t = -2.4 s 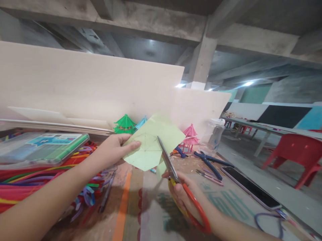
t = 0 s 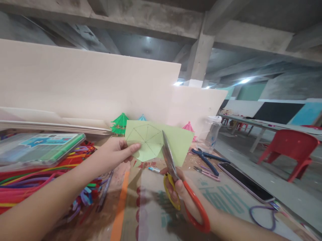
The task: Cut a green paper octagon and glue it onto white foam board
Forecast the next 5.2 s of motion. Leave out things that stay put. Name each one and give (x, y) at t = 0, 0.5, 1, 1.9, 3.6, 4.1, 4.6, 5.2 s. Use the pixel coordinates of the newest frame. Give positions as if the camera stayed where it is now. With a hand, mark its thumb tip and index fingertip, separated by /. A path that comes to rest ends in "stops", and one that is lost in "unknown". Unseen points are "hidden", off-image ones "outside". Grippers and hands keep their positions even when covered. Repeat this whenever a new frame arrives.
left hand: (145, 147)/(130, 159) (145, 150)/(126, 162) (144, 150)/(128, 161) (142, 153)/(127, 162) stops
right hand: (177, 180)/(161, 176) (176, 182)/(159, 176) (177, 181)/(160, 162) (178, 183)/(161, 177) (175, 181)/(164, 180) unknown

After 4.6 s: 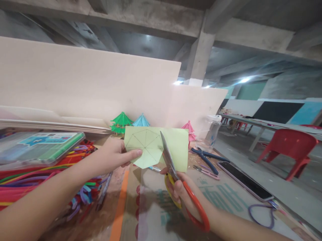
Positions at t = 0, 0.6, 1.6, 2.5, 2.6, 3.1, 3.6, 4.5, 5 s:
light green paper with drawn octagon: (151, 147) (152, 146) (151, 147) (151, 147) (151, 147) (151, 147) (151, 144) (142, 139) (147, 144)
left hand: (142, 153)/(130, 163) (143, 153)/(129, 162) (142, 154)/(133, 161) (142, 155)/(135, 160) (142, 155)/(132, 161) (142, 154)/(130, 163) (142, 147)/(134, 155) (139, 136)/(132, 142) (146, 142)/(140, 149)

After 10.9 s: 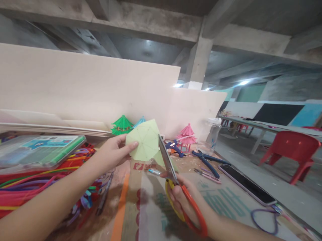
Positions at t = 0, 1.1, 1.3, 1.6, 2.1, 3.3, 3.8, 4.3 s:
light green paper with drawn octagon: (144, 141) (146, 147) (147, 148) stops
left hand: (144, 144)/(138, 149) (146, 143)/(141, 152) (146, 145)/(140, 154) (146, 145)/(141, 154) (146, 146)/(140, 155) stops

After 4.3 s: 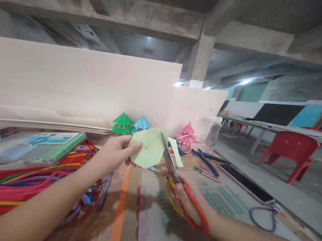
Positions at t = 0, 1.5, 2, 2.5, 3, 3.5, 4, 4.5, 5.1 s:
light green paper with drawn octagon: (147, 147) (148, 147) (144, 140) (146, 147) stops
left hand: (146, 145)/(139, 154) (146, 150)/(143, 152) (145, 137)/(140, 143) (144, 142)/(138, 150) stops

